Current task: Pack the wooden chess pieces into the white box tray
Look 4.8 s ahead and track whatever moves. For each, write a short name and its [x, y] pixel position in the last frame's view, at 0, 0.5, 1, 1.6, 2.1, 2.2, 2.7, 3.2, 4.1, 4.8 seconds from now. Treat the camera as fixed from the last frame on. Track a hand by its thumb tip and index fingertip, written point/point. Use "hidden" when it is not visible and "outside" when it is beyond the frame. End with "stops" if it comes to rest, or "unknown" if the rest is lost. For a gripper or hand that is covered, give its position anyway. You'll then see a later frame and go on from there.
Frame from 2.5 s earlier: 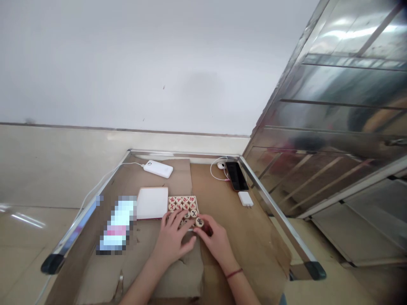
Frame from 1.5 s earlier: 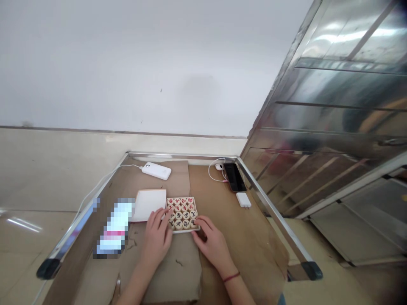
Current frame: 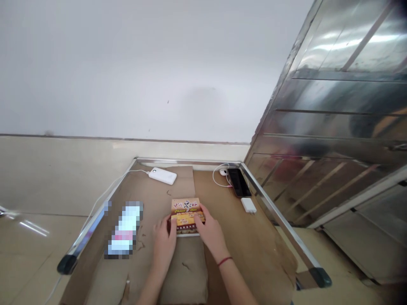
Chinese chess box lid: [186, 213] [187, 217] [185, 206] [185, 207] [185, 207] [185, 207] [185, 207] [185, 206] [170, 203] [154, 200]
white box tray: [187, 230] [187, 223] [185, 211] hidden hidden hidden hidden hidden [191, 213] [187, 212]
left hand: [172, 218]/[173, 217] [172, 225]/[173, 213] [171, 213]/[172, 205] [165, 202]/[165, 207] [166, 203]/[167, 209] [166, 203]/[167, 209] [166, 203]/[167, 209] [172, 207]/[173, 199] [177, 216]/[167, 200] [153, 212]/[156, 207]
right hand: [198, 215]/[199, 205] [197, 225]/[201, 212] [194, 212]/[199, 200] [207, 204]/[208, 210] [207, 204]/[208, 212] [207, 204]/[209, 212] [207, 205]/[209, 213] [204, 205]/[205, 211] [179, 203]/[179, 193] [195, 205]/[195, 199]

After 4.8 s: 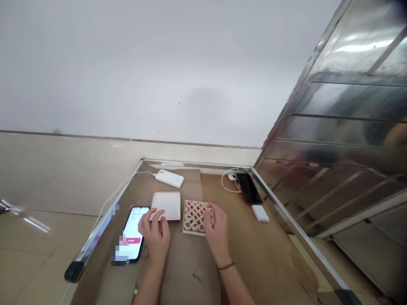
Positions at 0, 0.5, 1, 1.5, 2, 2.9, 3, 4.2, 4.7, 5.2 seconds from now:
wooden chess piece, red character: [189, 204] [189, 204] [189, 204] [189, 204] hidden hidden hidden hidden [206, 222] [206, 224]
left hand: [162, 217]/[165, 211] [177, 223]/[178, 225] [174, 224]/[175, 227] [176, 224]/[176, 221] [183, 202]/[180, 202] [188, 202]/[184, 202] [188, 201]/[183, 204] [187, 202]/[185, 203] [207, 224]/[206, 223] [199, 229]/[205, 219]
right hand: [206, 211]/[205, 205] [197, 235]/[208, 213] [197, 229]/[205, 210] [199, 231]/[206, 212] [199, 231]/[207, 213] [200, 232]/[206, 213] [199, 232]/[205, 213] [200, 231]/[206, 215] [207, 232]/[206, 216] [206, 230]/[204, 220]

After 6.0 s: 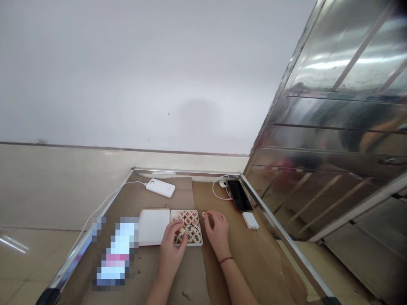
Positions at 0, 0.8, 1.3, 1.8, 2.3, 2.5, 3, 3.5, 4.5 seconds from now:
wooden chess piece, red character: [182, 231] [206, 214] stops
wooden chess piece, red character: hidden hidden hidden hidden hidden hidden [192, 223] [209, 215] hidden
wooden chess piece, red character: hidden hidden hidden hidden hidden hidden [191, 225] [182, 224] [210, 214]
left hand: [184, 232]/[185, 228] [186, 235]/[185, 229] [186, 235]/[186, 231] [177, 215]/[177, 214] [184, 213]/[182, 218] [183, 213]/[181, 214] [192, 227]/[193, 221] [186, 226]/[185, 217] [189, 229]/[192, 222]
right hand: [205, 217]/[204, 217] [205, 217]/[205, 217] [204, 216]/[205, 217] [201, 221]/[200, 221] [196, 222]/[198, 220] [197, 222]/[198, 220] [199, 225]/[195, 215] [211, 217]/[209, 216] [210, 216]/[210, 214]

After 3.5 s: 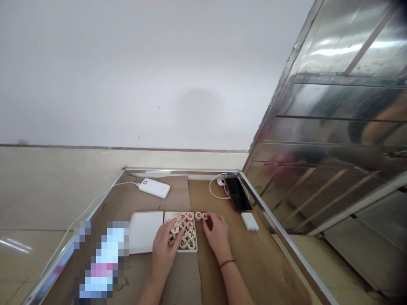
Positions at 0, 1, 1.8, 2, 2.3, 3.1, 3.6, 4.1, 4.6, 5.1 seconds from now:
wooden chess piece, red character: [174, 229] [205, 215] stops
wooden chess piece, red character: hidden hidden hidden hidden hidden [175, 216] [186, 225] [214, 218] [211, 217] [211, 217]
wooden chess piece, red character: hidden hidden hidden hidden hidden [173, 221] [183, 228] [172, 222] [179, 224] [220, 216]
left hand: [178, 231]/[177, 221] [182, 234]/[186, 226] [179, 216]/[178, 218] [182, 215]/[180, 218] [183, 215]/[181, 218] [175, 219]/[174, 211] [186, 229]/[188, 219] [174, 222]/[175, 215] [180, 228]/[180, 221] [184, 231]/[183, 220]
right hand: [207, 219]/[205, 217] [206, 217]/[206, 215] [194, 226]/[196, 214] [193, 227]/[195, 214] [194, 227]/[194, 214] [202, 222]/[196, 215] [190, 232]/[185, 221] [216, 220]/[216, 216] [186, 228]/[187, 221] [216, 217]/[219, 214]

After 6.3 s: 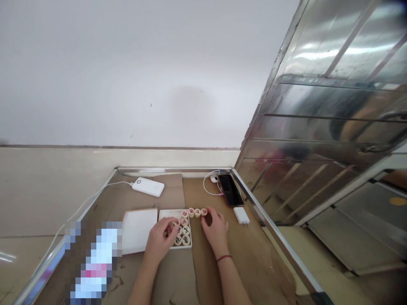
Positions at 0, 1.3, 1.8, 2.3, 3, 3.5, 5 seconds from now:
wooden chess piece, red character: [185, 213] [185, 213] [185, 213] hidden hidden [185, 211] [209, 216]
left hand: [176, 225]/[177, 223] [176, 225]/[178, 223] [174, 219]/[176, 219] [181, 212]/[180, 216] [183, 212]/[184, 216] [185, 211]/[187, 207] [181, 232]/[182, 222]
right hand: [205, 217]/[204, 210] [202, 216]/[205, 209] [207, 216]/[207, 211] [190, 224]/[189, 214] [190, 224]/[188, 214] [191, 224]/[188, 214] [189, 231]/[190, 219]

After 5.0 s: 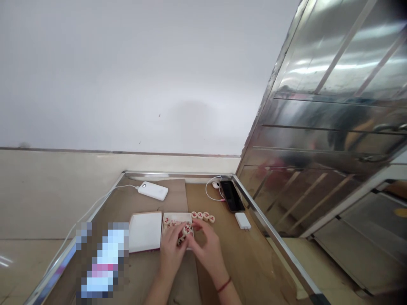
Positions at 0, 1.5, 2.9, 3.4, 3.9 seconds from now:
wooden chess piece, red character: [187, 229] [212, 217] stops
left hand: [185, 234]/[185, 225] [188, 234]/[189, 230] [186, 234]/[188, 230] [167, 218]/[169, 216] [168, 224]/[170, 225]
right hand: [193, 232]/[193, 222] [213, 221]/[213, 217] [214, 220]/[212, 217] [190, 234]/[190, 221] [181, 253]/[186, 224]

